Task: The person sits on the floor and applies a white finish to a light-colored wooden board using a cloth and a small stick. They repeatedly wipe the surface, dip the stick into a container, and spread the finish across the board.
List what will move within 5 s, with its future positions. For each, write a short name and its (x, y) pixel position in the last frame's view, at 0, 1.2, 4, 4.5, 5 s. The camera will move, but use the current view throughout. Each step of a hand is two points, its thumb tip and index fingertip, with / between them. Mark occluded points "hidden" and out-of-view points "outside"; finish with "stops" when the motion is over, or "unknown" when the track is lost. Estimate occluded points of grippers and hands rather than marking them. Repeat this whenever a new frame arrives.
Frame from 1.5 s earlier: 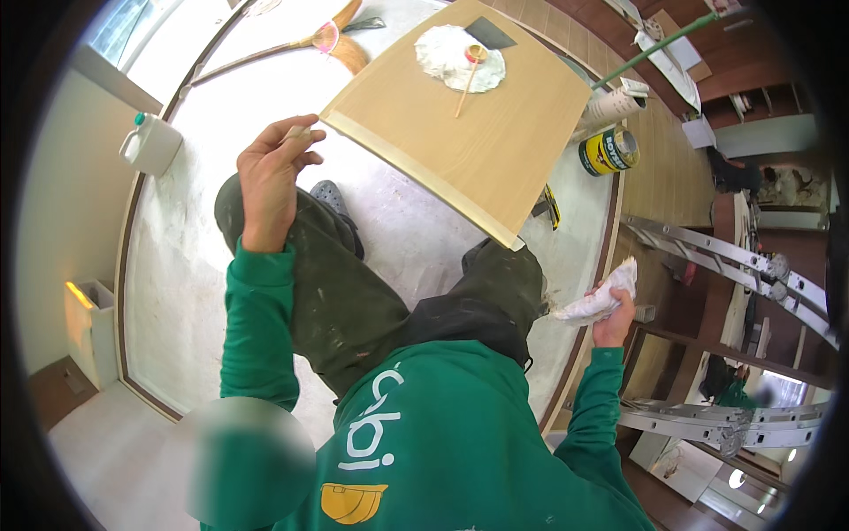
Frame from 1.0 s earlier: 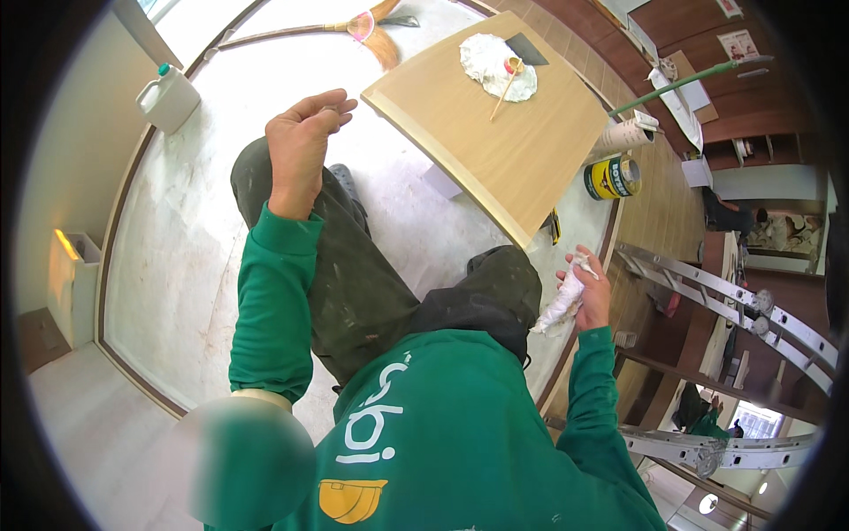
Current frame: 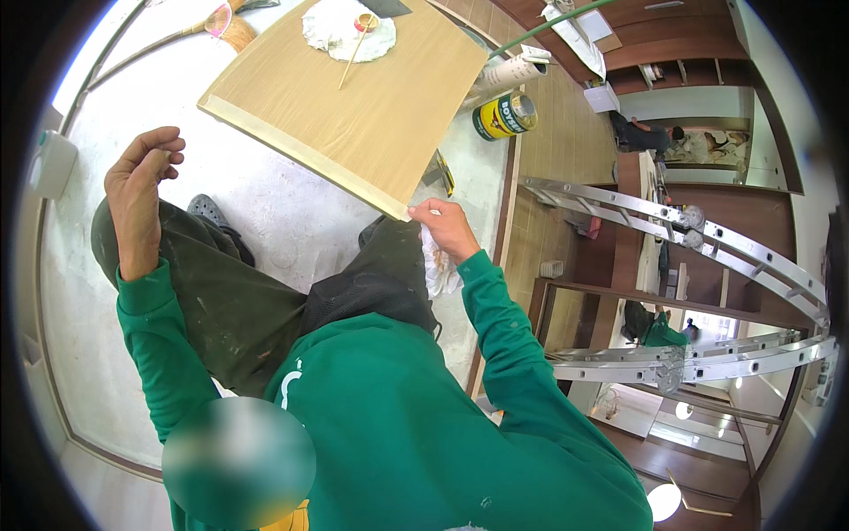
white rolled rag: (438, 265) (437, 191) (756, 177) (668, 260) (479, 205)
strip of masking tape: (302, 155) (303, 162) (506, 99) (524, 272) (297, 110)
left hand: (162, 150)/(174, 133) (166, 160)/(180, 137) (379, 166)/(377, 53) (458, 254)/(471, 215) (271, 204)/(272, 81)
right hand: (415, 211)/(418, 217) (392, 120)/(403, 125) unknown

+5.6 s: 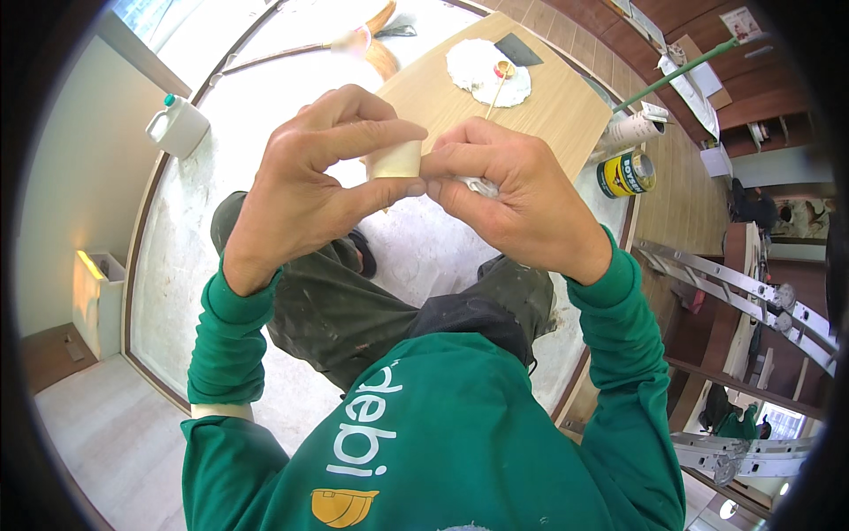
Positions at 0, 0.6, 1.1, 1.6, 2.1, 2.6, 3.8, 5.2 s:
white rolled rag: (480, 187) (528, 233) (505, 283) (482, 299) (435, 319) (475, 337) (568, 361) (573, 320)
strip of masking tape: (395, 159) (368, 172) (371, 149) (447, 108) (386, 153) (407, 248) (589, 332) (588, 281)
left hand: (407, 191)/(419, 134) (392, 181)/(387, 163) (428, 79)/(425, 77) (509, 57)/(487, 63) (438, 93)/(438, 100) (437, 267)/(466, 222) (611, 294)/(639, 260) (499, 316)/(501, 290)
right hand: (441, 184)/(428, 178) (490, 183)/(482, 168) (477, 235)/(469, 212) (439, 216)/(428, 181) (376, 248)/(372, 218) (444, 255)/(424, 253) (587, 334)/(586, 332) (594, 289)/(595, 287)

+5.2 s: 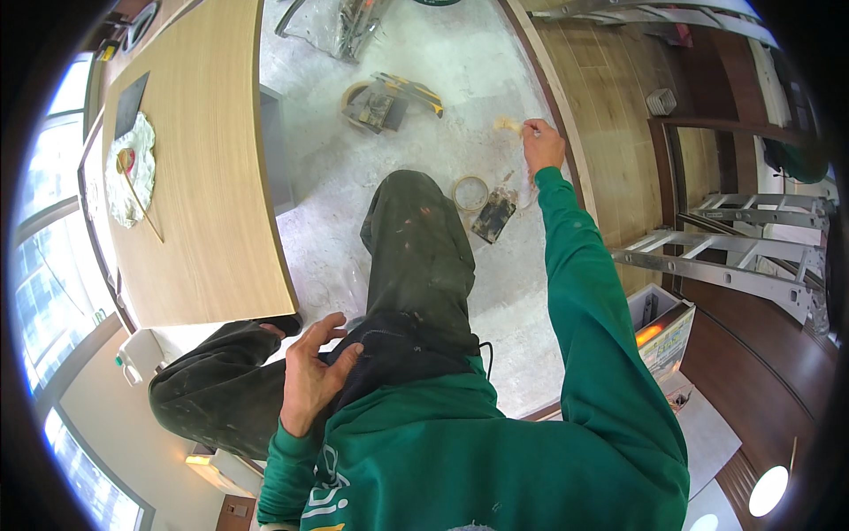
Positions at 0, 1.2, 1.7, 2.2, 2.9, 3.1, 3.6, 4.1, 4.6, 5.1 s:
white rolled rag: (528, 183) hidden (493, 306) (277, 477) (238, 516) (244, 521) (182, 446) (79, 283) (80, 360) (76, 350)
roll of masking tape: (470, 194) (464, 192) (399, 306) (197, 514) (209, 517) (225, 525) (237, 518) (208, 435) (228, 458) (213, 467)
thin wooden brush: (143, 206) (143, 206) (143, 206) (143, 206) (143, 206) (143, 206) (143, 206) (143, 206) (143, 206) (158, 185)
left hand: (357, 350)/(341, 318) (355, 351)/(338, 321) (388, 353)/(372, 316) (210, 501)/(202, 480) outside/(131, 496) unknown
right hand: (526, 127)/(527, 120) (470, 198)/(484, 205) (461, 257)/(467, 246) (252, 475)/(231, 429) (229, 527)/(208, 500) outside/(218, 517) (120, 428)/(122, 410) (34, 256)/(44, 224) (165, 196)/(153, 189) (175, 165)/(162, 173)

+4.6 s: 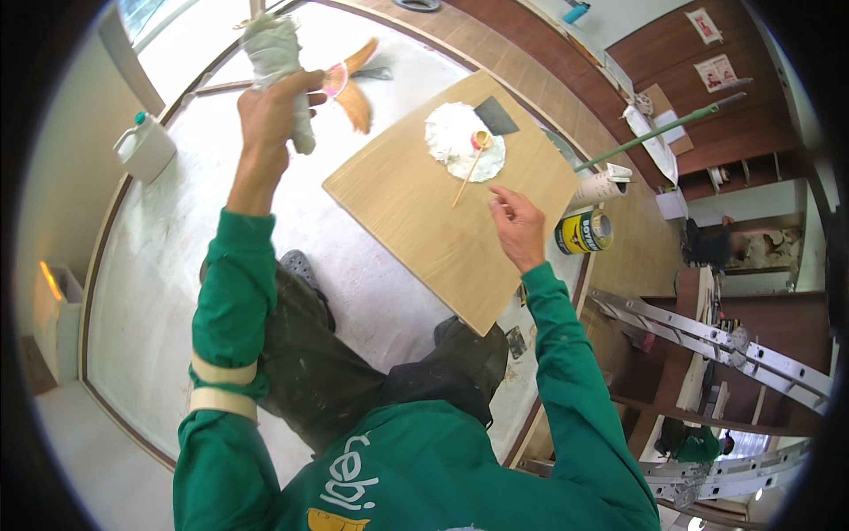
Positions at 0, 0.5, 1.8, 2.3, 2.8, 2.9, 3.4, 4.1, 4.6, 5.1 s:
white rolled rag: (280, 73) (293, 65) (297, 70) (299, 72) (302, 76) (306, 84) (318, 94) (319, 113) (323, 118) (325, 117)
thin wooden brush: (468, 174) (469, 177) (519, 140) (519, 165) (519, 166) (524, 172) (497, 191) (389, 178) (380, 180) (375, 181)
left hand: (315, 73)/(309, 73) (328, 68)/(322, 72) (329, 77)/(324, 81) (330, 79)/(324, 82) (331, 77)/(328, 81) (334, 77)/(331, 79) (344, 70)/(338, 77) (332, 66)/(338, 72) (339, 75)/(342, 75) (336, 75)/(347, 73)
right hand: (494, 204)/(491, 189) (476, 184)/(466, 172) (511, 141)/(508, 139) (513, 166)/(512, 160) (517, 167)/(516, 161) (521, 169)/(520, 162) (518, 188)/(502, 185) (403, 167)/(390, 168) (389, 173)/(380, 170) (384, 173)/(375, 172)

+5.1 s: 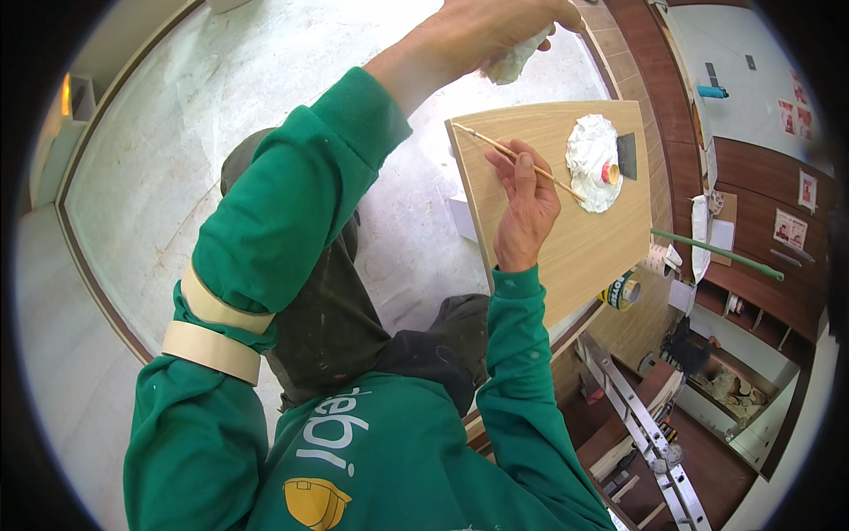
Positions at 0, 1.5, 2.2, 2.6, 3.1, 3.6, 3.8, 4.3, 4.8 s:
white rolled rag: (515, 58) (516, 57) (517, 59) (513, 57) (510, 55) outside stops
roll of masking tape: (223, 307) (222, 308) (220, 311) (220, 308) (218, 305) (221, 293) stops
thin wooden brush: (519, 161) (521, 155) (522, 165) (521, 162) (528, 184) (623, 215) (620, 221) (611, 236) (601, 184)
left hand: (565, 29)/(571, 35) (578, 23)/(574, 32) (567, 29)/(570, 34) (577, 31)/(564, 31) (590, 21)/(567, 23) (556, 24)/(524, 14) (548, 22)/(520, 15) (542, 25)/(520, 18) (544, 28)/(523, 21)
right hand: (528, 156)/(513, 143) (530, 150)/(515, 136) (530, 158)/(516, 146) (530, 156)/(516, 144) (536, 177)/(523, 164) (630, 228)/(627, 220) (625, 224)/(622, 216) (589, 235)/(617, 213) (567, 197)/(591, 188)

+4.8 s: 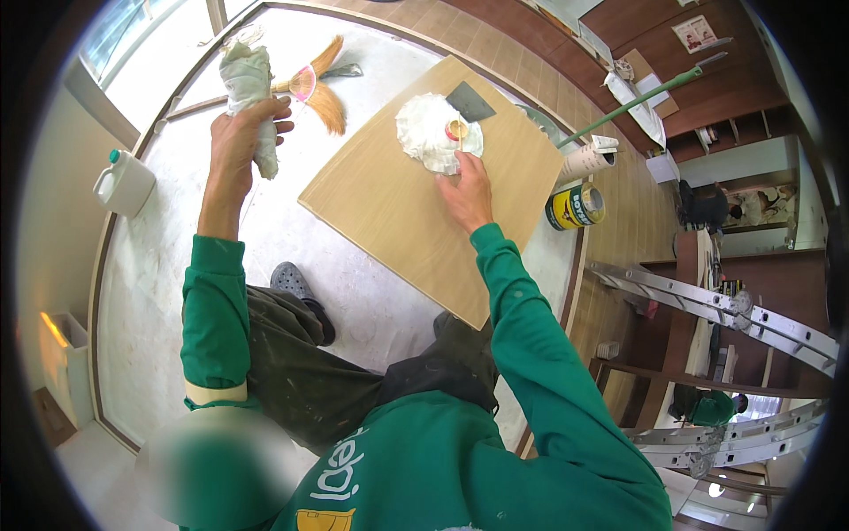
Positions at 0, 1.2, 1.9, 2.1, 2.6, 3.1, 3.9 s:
white rolled rag: (251, 101) (185, 139) (197, 126) (189, 151) (192, 187) (217, 245) (440, 314)
roll of masking tape: (215, 392) hidden hidden hidden (186, 491) hidden hidden
thin wooden brush: (460, 143) (495, 397) (508, 353) (513, 337) (508, 322) (520, 311) (480, 334)
left hand: (282, 103)/(280, 103) (212, 124)/(206, 130) (225, 130)/(217, 131) (212, 143)/(206, 150) (209, 166)/(206, 176) (228, 260)/(211, 233) (452, 331)/(426, 290)
right hand: (441, 177)/(458, 153) (486, 403)/(493, 399) (510, 351)/(503, 350) (508, 344)/(501, 343) (506, 320)/(500, 320) (526, 305)/(522, 305) (489, 351)/(485, 339)

